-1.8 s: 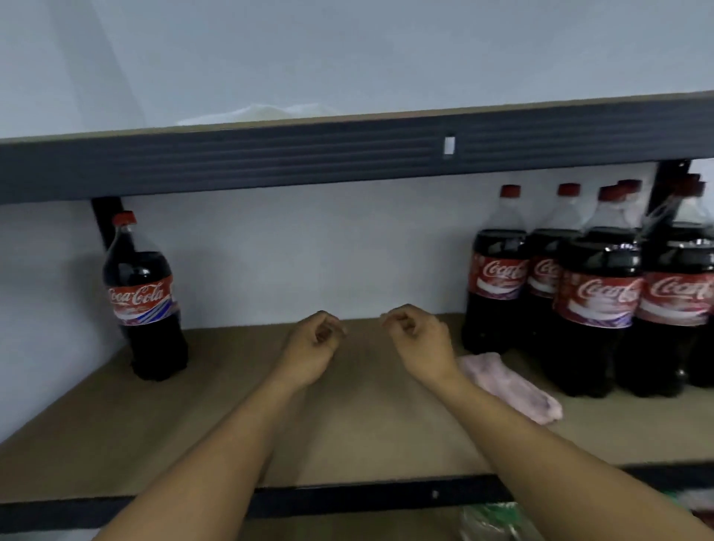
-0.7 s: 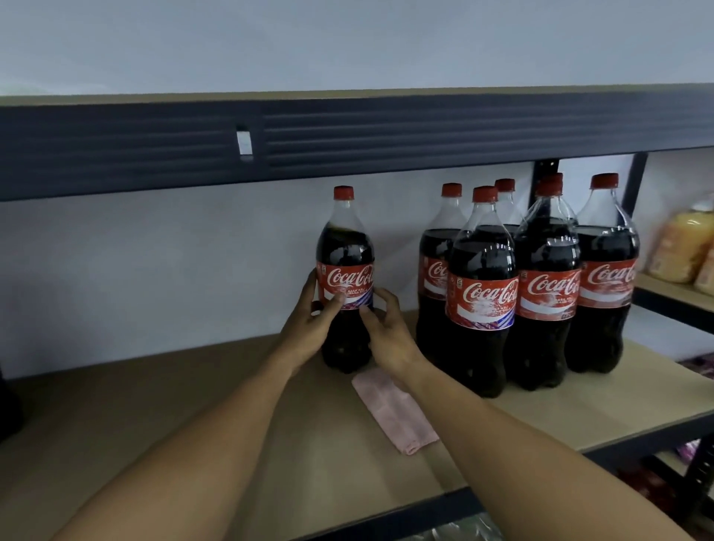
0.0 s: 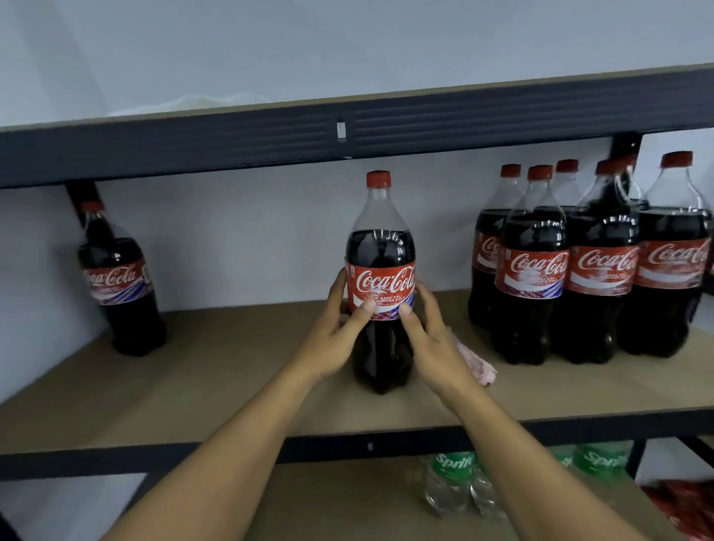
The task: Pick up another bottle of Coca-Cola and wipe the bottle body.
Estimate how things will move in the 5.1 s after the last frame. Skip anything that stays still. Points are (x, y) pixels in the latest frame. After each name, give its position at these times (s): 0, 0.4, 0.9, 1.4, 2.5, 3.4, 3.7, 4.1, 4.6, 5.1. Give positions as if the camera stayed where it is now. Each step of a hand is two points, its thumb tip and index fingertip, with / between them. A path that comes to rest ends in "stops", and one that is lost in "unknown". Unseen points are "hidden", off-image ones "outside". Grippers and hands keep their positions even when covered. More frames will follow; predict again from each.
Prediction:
large Coca-Cola bottle: (380, 288) (396, 300) (399, 299) (400, 299) (405, 295) (412, 296) stops
pink cloth: (477, 365) (437, 363) (438, 340) (433, 326) (440, 308) (445, 305) (430, 200) (438, 336) (441, 337) (433, 207)
left hand: (378, 294)/(358, 262) (391, 292)/(371, 275) (385, 298)/(373, 278) (385, 296)/(365, 275) (403, 285)/(377, 255) (407, 290)/(382, 257) (409, 292)/(373, 258) (394, 290)/(375, 264) (413, 286)/(373, 252) (414, 281)/(390, 252)
right hand: (399, 304)/(409, 276) (438, 326)/(436, 322) (453, 350)/(452, 348) (451, 317)/(435, 322) (436, 294)/(452, 260) (443, 280)/(432, 270) (431, 202)/(443, 172) (443, 315)/(439, 294) (443, 320)/(451, 294) (427, 201)/(437, 176)

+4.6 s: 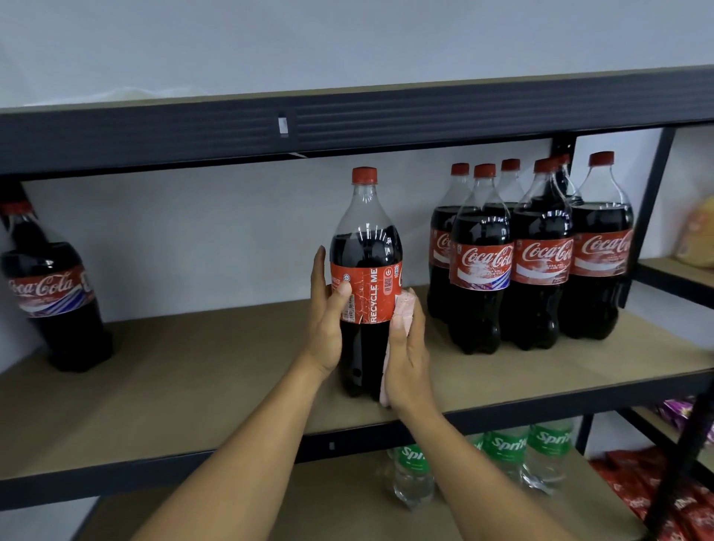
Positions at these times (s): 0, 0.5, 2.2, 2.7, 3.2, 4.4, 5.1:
pink cloth: (397, 329) (383, 202) hidden hidden (381, 201) (407, 273) (403, 276)
left hand: (366, 280)/(329, 249) (366, 275)/(345, 247) unknown
right hand: (397, 312)/(406, 287) (375, 195)/(387, 172) unknown

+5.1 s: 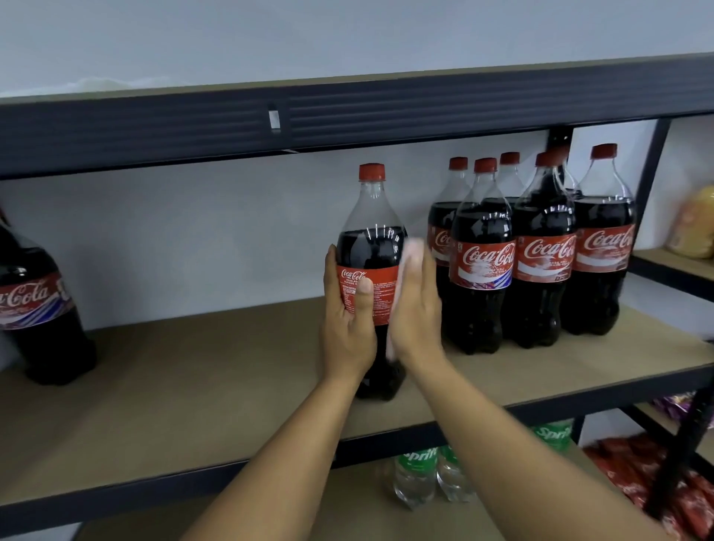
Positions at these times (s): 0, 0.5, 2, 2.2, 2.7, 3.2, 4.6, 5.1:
pink cloth: (404, 279) (406, 305) (392, 220) (400, 330) (387, 206) (404, 332) (368, 181) (401, 300)
left hand: (364, 276)/(333, 244) (363, 279)/(331, 246) (371, 261)/(344, 235) (368, 262)/(343, 235) (376, 266)/(336, 233) (369, 264)/(339, 234) (351, 263)/(338, 241) (361, 261)/(328, 231)
right hand: (412, 249)/(402, 235) (407, 295)/(408, 269) (392, 219)/(398, 191) (405, 303)/(399, 278) (389, 203)/(393, 174) (411, 310)/(409, 286) (368, 181)/(381, 145) (393, 270)/(403, 242)

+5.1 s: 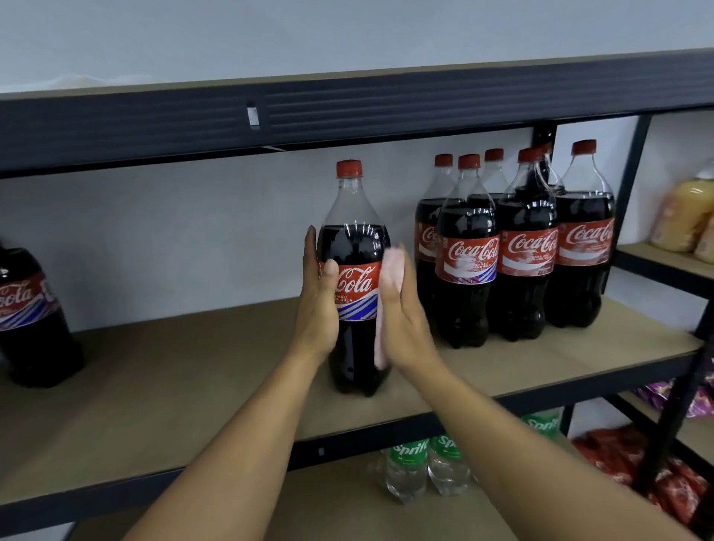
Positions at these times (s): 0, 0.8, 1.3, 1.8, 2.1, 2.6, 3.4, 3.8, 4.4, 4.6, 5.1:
large Coca-Cola bottle: (354, 286) (361, 285) (358, 287) (361, 285) (369, 285) (441, 293) (474, 304) (468, 302) (461, 296) (434, 293) (355, 285)
pink cloth: (387, 296) (391, 311) (389, 271) (363, 185) (397, 331) (504, 212) (547, 205) (538, 203) (537, 192) (498, 190) (398, 281)
left hand: (346, 257)/(315, 228) (370, 261)/(329, 226) (352, 251)/(336, 232) (360, 256)/(337, 232) (366, 257)/(351, 230) (458, 284)/(442, 239) (507, 311)/(473, 248) (499, 306)/(471, 247) (503, 306)/(462, 243) (452, 281)/(423, 223) (352, 254)/(337, 231)
right hand: (378, 265)/(388, 238) (390, 286)/(400, 261) (390, 248)/(391, 222) (378, 172)/(380, 150) (403, 298)/(402, 275) (527, 176)/(528, 157) (555, 179)/(554, 168) (546, 174)/(543, 164) (535, 171)/(532, 161) (498, 161)/(502, 142) (386, 273)/(401, 246)

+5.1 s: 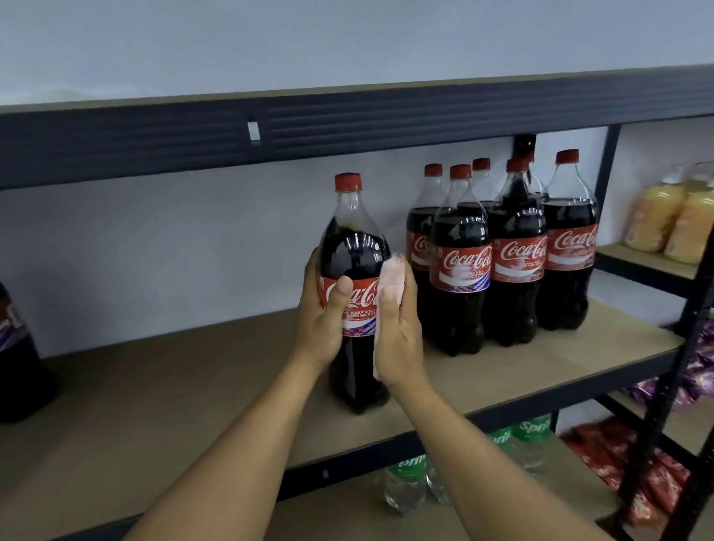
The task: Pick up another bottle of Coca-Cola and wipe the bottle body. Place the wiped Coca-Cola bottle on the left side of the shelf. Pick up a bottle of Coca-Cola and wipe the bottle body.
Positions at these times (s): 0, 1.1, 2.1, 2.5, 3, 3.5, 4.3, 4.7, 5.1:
large Coca-Cola bottle: (355, 299) (333, 304) outside outside outside outside outside outside outside
pink cloth: (389, 290) (419, 365) stops
left hand: (353, 268)/(333, 244) (332, 340)/(311, 298) outside outside outside outside outside outside outside
right hand: (387, 286)/(398, 257) (347, 347)/(364, 306) outside/(34, 365) outside outside outside outside outside (41, 425)/(46, 420)

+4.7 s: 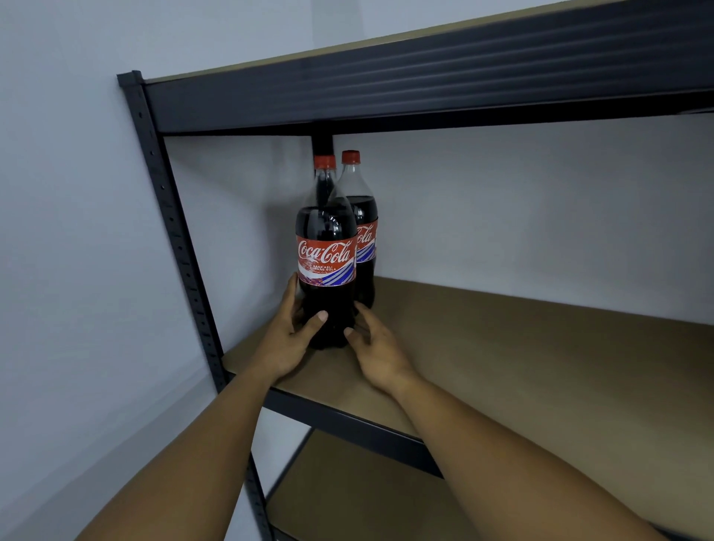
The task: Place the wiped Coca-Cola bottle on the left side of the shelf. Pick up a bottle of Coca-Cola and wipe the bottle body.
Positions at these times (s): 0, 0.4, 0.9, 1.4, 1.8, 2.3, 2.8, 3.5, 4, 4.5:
large Coca-Cola bottle: (327, 259) (334, 275) (334, 275) hidden hidden hidden hidden hidden hidden hidden
left hand: (329, 314)/(302, 269) (359, 308)/(345, 294) outside outside outside outside outside outside outside outside
right hand: (346, 329)/(355, 300) (393, 333)/(391, 329) outside outside outside outside outside outside outside outside

